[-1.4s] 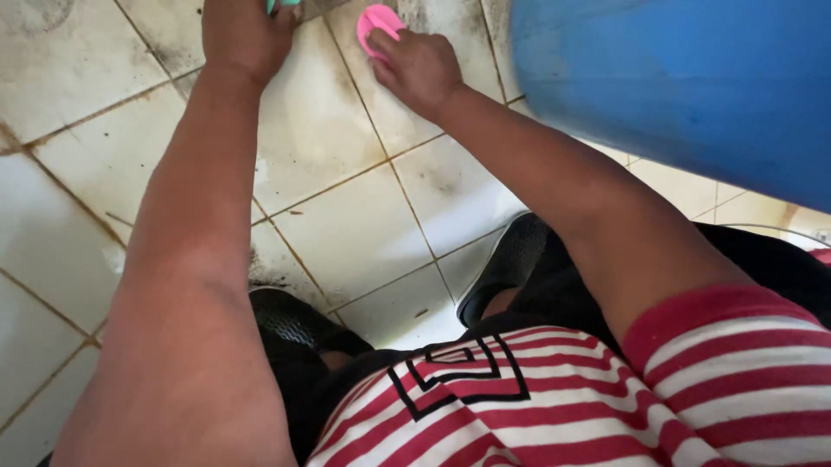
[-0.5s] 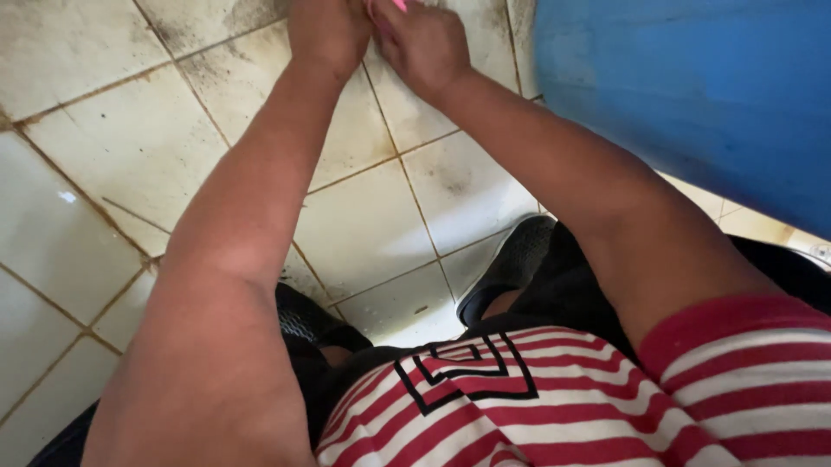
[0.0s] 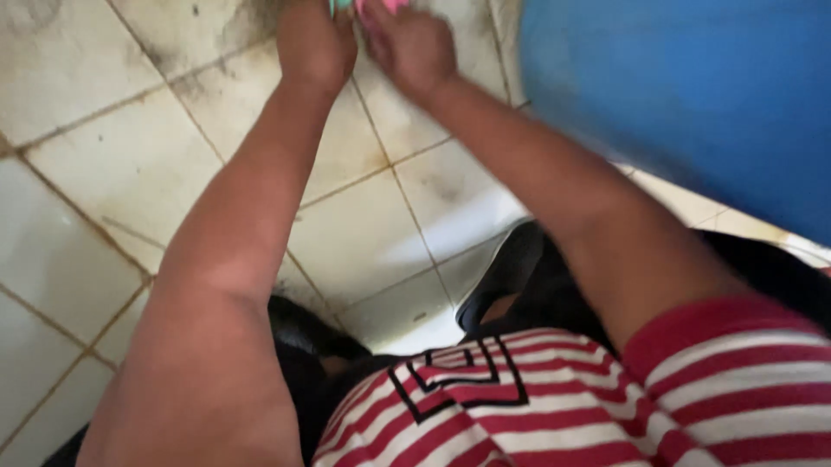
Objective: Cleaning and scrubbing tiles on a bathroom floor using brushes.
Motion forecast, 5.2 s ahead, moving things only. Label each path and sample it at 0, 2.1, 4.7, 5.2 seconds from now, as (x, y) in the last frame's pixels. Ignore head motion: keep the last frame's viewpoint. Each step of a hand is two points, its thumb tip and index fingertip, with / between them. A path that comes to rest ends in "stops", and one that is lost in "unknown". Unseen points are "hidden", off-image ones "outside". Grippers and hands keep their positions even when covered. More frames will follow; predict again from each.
pink scrub brush: (384, 5) (406, 23) (375, 7) (334, 22)
right hand: (365, 24)/(369, 18) (395, 26)/(405, 14) (354, 14)/(363, 11) (312, 51)/(304, 29)

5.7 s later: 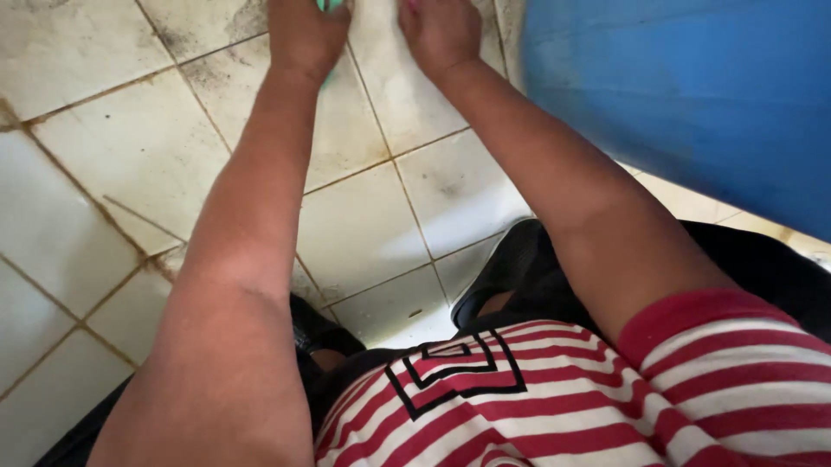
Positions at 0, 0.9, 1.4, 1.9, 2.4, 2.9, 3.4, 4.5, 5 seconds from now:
mint green scrub brush: hidden (352, 14) (359, 5) (373, 6) (372, 8) (381, 7) (363, 11) (379, 19) (364, 21)
pink scrub brush: (412, 5) (426, 30) outside (463, 0) outside outside (463, 47) (458, 66) (457, 50)
right hand: (397, 11)/(406, 8) (412, 58)/(416, 41) (436, 10)/outside outside/(466, 2) outside/(457, 12) (421, 4)/(431, 1) (440, 55)/(457, 31) (471, 16)/(485, 16) (458, 23)/(482, 13)

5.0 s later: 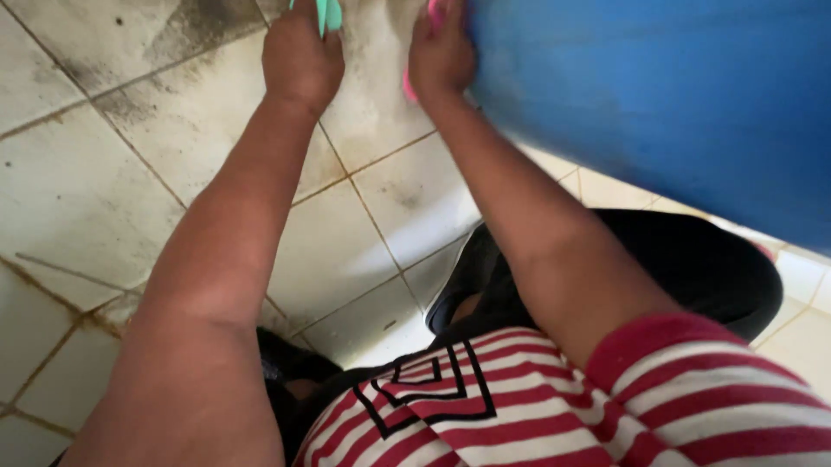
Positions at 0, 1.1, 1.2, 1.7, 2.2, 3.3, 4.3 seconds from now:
mint green scrub brush: (326, 16) (319, 8) (330, 2) (341, 52) (353, 43) (330, 35) (282, 103)
pink scrub brush: (426, 42) (431, 4) outside (399, 41) (386, 17) (362, 14) (359, 130)
left hand: (335, 31)/(319, 16) (330, 27)/(309, 1) (331, 18)/(313, 0) (353, 79)/(337, 57) (362, 69)/(348, 46) (341, 65)/(323, 42) (292, 122)/(271, 105)
right hand: (424, 14)/(448, 2) (412, 18)/outside (414, 13)/outside (393, 76)/(392, 51) (379, 55)/(377, 31) (358, 51)/(347, 26) (368, 156)/(354, 150)

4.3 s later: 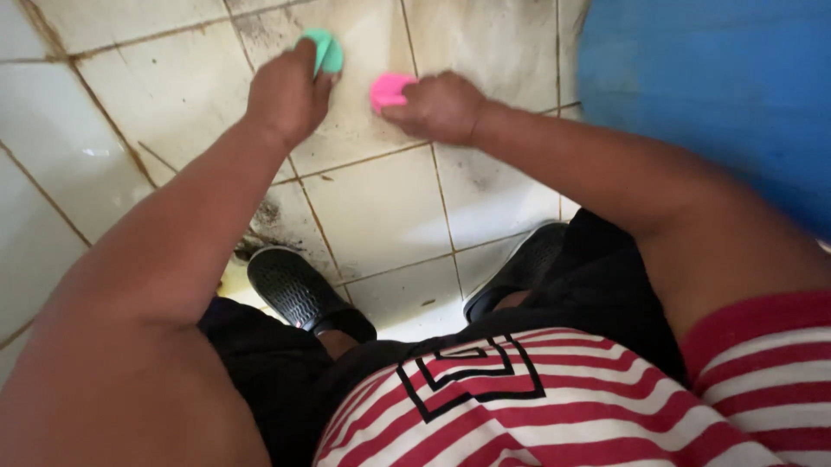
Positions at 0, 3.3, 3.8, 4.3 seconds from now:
mint green scrub brush: (322, 54) (399, 135) (382, 157) (293, 158)
left hand: (329, 75)/(310, 56) (407, 153)/(409, 139) (395, 172)/(396, 164) (303, 179)/(293, 165)

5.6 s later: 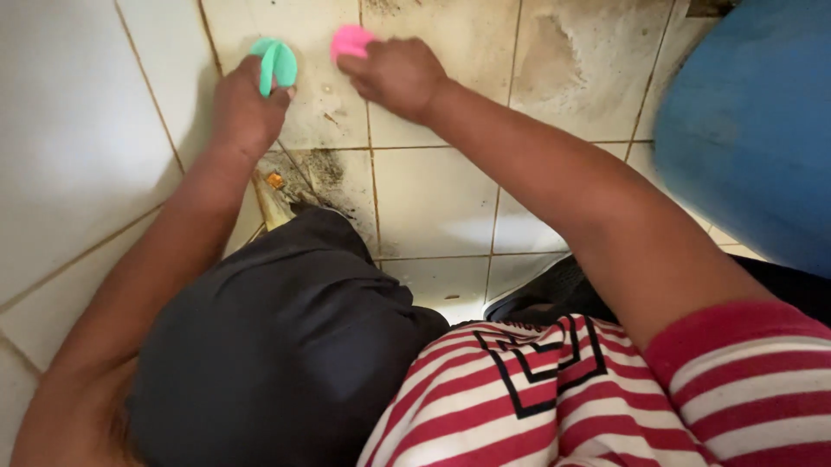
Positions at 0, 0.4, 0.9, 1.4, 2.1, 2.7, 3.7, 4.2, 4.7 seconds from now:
mint green scrub brush: (273, 69) (267, 70) (260, 73) (284, 85) (283, 70) (279, 81) (424, 17) outside outside
pink scrub brush: (355, 47) (345, 72) (332, 17) outside outside outside outside outside outside
left hand: (290, 91)/(270, 72) (287, 91)/(264, 76) (286, 91)/(262, 74) (301, 101)/(279, 82) (301, 94)/(279, 77) (298, 103)/(275, 87) (431, 45)/(417, 16) (333, 8)/outside (313, 11)/(289, 1)
right hand: (356, 88)/(347, 76) (352, 100)/(343, 93) (340, 52)/(322, 32) (361, 18)/outside (371, 15)/(371, 6) (373, 28)/(365, 7) (500, 6)/outside (500, 11)/outside (495, 11)/outside

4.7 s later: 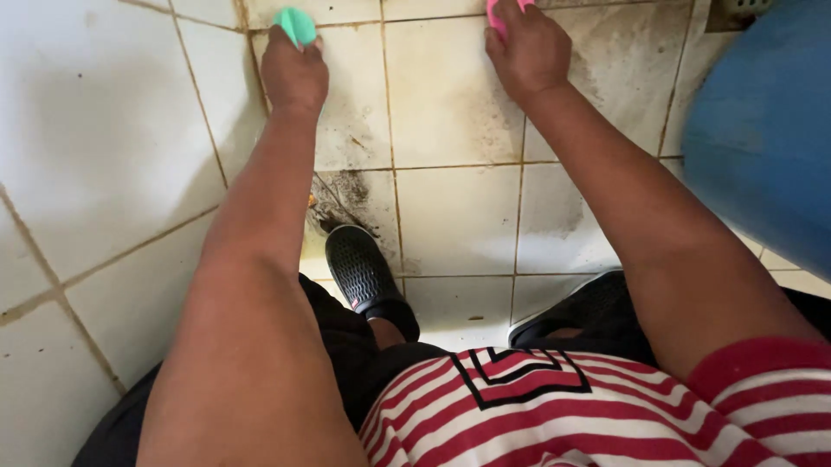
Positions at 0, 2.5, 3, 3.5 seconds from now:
mint green scrub brush: (295, 29) hidden (328, 66) (313, 54)
pink scrub brush: (506, 12) hidden (385, 77) (351, 31)
left hand: (313, 43)/(290, 35) (375, 51)/(359, 51) (342, 71)/(319, 58) (329, 68)/(304, 58)

